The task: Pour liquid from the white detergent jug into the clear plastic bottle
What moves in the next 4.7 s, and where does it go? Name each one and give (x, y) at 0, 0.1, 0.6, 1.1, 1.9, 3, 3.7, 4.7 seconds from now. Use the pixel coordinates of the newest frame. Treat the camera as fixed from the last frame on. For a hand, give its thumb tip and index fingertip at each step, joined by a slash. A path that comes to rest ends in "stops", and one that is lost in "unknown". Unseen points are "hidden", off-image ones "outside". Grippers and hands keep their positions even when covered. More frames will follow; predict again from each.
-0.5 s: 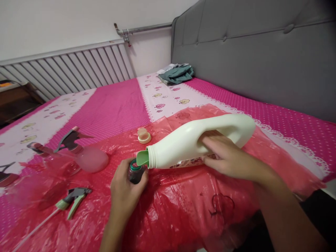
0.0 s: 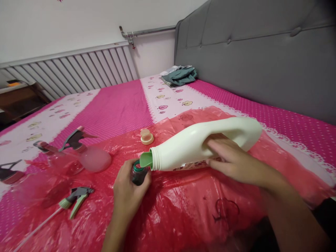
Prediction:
right hand: (210, 156)/(206, 155) (210, 156)/(206, 155) (208, 156)/(206, 156) (207, 155)/(210, 158) (209, 157)/(211, 158) (192, 158)/(196, 143) (185, 160)/(196, 138) (183, 161)/(194, 138)

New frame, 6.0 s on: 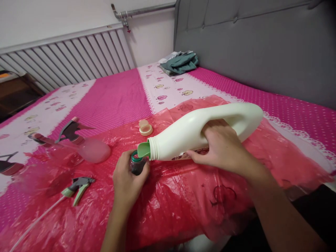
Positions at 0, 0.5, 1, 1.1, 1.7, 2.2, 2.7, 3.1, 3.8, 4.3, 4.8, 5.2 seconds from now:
right hand: (188, 147)/(193, 130) (199, 146)/(196, 137) (196, 145)/(194, 134) (198, 145)/(195, 134) (192, 146)/(193, 132) (200, 146)/(196, 136) (200, 146)/(195, 134) stops

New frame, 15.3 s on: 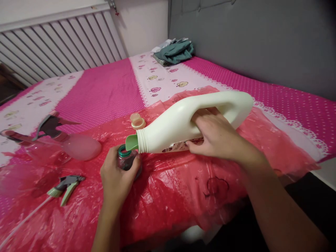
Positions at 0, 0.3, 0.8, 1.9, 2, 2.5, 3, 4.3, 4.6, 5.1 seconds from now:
white detergent jug: (188, 122) (187, 122) (187, 122) (183, 120) stops
right hand: (190, 137)/(186, 125) (189, 138)/(185, 124) (189, 139)/(185, 123) (193, 132)/(185, 117) (197, 132)/(185, 118) (200, 134)/(183, 114) (191, 137)/(181, 113) (188, 136)/(181, 114) (184, 138)/(181, 113) (185, 137)/(181, 112)

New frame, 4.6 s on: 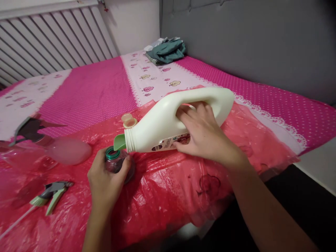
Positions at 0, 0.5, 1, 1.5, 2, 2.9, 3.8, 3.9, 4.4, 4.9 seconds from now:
right hand: (175, 138)/(172, 113) (177, 138)/(172, 112) (180, 135)/(171, 113) (181, 136)/(170, 110) (178, 136)/(171, 111) (180, 135)/(172, 113) (183, 133)/(170, 110) (182, 133)/(170, 111) stops

